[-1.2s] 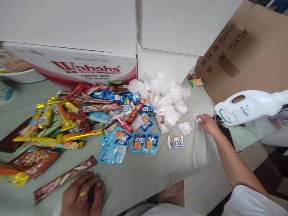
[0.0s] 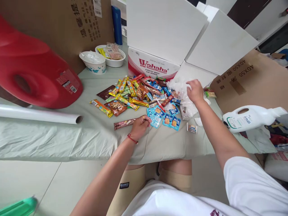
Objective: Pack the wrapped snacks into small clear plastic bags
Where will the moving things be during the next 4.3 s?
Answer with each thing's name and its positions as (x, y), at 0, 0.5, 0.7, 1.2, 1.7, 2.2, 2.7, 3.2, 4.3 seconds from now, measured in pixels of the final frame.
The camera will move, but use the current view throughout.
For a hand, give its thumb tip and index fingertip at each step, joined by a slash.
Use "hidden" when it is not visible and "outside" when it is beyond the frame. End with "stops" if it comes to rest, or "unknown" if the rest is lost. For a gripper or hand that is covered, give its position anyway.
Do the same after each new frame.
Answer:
clear plastic wrap sheet: (154, 121) (156, 121) (156, 121) (153, 121) (154, 122) (162, 125) (157, 134) (159, 137) (156, 143)
crumpled clear plastic piece: hidden (178, 93) (171, 107) (179, 112) (169, 100) stops
left hand: (149, 123)/(151, 122) (150, 121)/(151, 121) (155, 120)/(153, 119) (152, 118)/(153, 121) (156, 122)/(151, 122) (152, 120)/(150, 121) (156, 131)/(155, 133) (152, 137)/(146, 139) (149, 134)/(146, 138)
right hand: (189, 88)/(186, 86) (182, 89)/(184, 92) (175, 106)/(177, 107) (185, 115)/(186, 117) (168, 109)/(170, 106) (180, 125)/(179, 127) (167, 134)/(164, 135) (185, 133)/(184, 135) (156, 134)/(154, 134)

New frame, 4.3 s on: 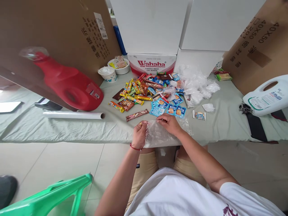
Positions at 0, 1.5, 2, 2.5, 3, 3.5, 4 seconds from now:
left hand: (148, 121)/(149, 126) (140, 114)/(138, 116) (133, 121)/(130, 123) (156, 112)/(156, 111) (160, 119)/(157, 120) (146, 116)/(147, 113) (153, 123)/(156, 117)
right hand: (157, 121)/(155, 122) (175, 155)/(170, 155) (175, 159)/(173, 157) (174, 128)/(175, 122) (182, 121)/(180, 115) (184, 113)/(183, 110) (157, 88)/(155, 85)

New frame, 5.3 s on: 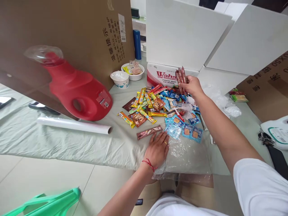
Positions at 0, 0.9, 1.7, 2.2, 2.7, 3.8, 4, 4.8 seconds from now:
clear plastic wrap sheet: (184, 157) (184, 157) (184, 157) (184, 157) (183, 160) (172, 143) (173, 144) (173, 146)
bunch of red-brown snack sticks: (182, 80) (164, 81) (180, 146) (182, 143) (182, 143) (182, 143) (182, 143) (177, 141)
left hand: (169, 145)/(170, 136) (169, 145)/(171, 136) (163, 143)/(168, 134) (164, 142)/(168, 133) (159, 164)/(162, 162) (167, 140)/(163, 132) (165, 136)/(163, 138) (162, 137)/(160, 140)
right hand: (177, 85)/(180, 82) (172, 89)/(172, 83) (186, 146)/(183, 141) (201, 174)/(195, 157) (208, 162)/(201, 161) (172, 124)/(172, 123) (170, 127)/(169, 122) (169, 149)/(162, 145)

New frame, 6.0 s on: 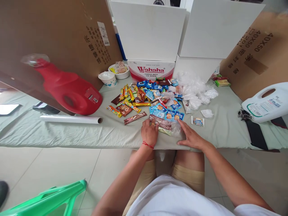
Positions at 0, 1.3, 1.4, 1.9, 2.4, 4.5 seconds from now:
clear plastic wrap sheet: (166, 127) (162, 129) (162, 128) (158, 125) (167, 134) (216, 77)
bunch of red-brown snack sticks: (162, 124) (162, 128) (161, 127) (158, 125) (166, 134) (216, 76)
left hand: (157, 124)/(155, 119) (158, 129)/(164, 123) (159, 131)/(163, 123) (166, 137)/(163, 125) (166, 132)/(165, 125) (146, 132)/(148, 130)
right hand: (178, 141)/(178, 120) (162, 127)/(161, 126) (163, 127)/(163, 123) (162, 129)/(161, 127) (170, 139)/(166, 130) (216, 96)/(218, 97)

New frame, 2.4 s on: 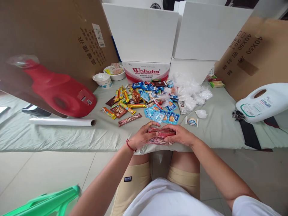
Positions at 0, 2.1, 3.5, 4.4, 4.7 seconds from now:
clear plastic wrap sheet: (160, 136) (211, 78) stops
bunch of red-brown snack sticks: (160, 136) (211, 78) stops
small crumpled clear plastic bag: hidden (210, 94) (138, 120) stops
paper cup with teal pattern: (103, 80) (103, 80) (110, 82) (159, 122) (158, 117)
wad of whitish plastic bags: (101, 77) (101, 77) (107, 77) (157, 126) (202, 74)
left hand: (160, 134)/(160, 126) (140, 134)/(142, 131) (111, 82)/(111, 84) (154, 135)/(159, 135) (151, 129)/(159, 129)
right hand: (164, 141)/(160, 131) (210, 97)/(212, 98) (168, 113)/(167, 113) (159, 130)/(157, 128) (192, 80)/(197, 70)

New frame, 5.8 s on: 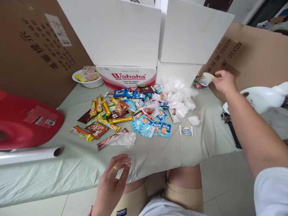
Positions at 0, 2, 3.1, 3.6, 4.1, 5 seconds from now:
white plastic bowl: (89, 80) (171, 103) (206, 84) stops
bunch of yellow and pink snack packets: (88, 74) (140, 98) (145, 102) stops
small tan snack packet: hidden (100, 87) (100, 87) (100, 87) (95, 92) hidden
left hand: (125, 164)/(130, 161) (157, 110)/(158, 105) (136, 152)/(140, 149) (97, 93)/(92, 88) (95, 87)/(93, 88) (114, 146)/(115, 135)

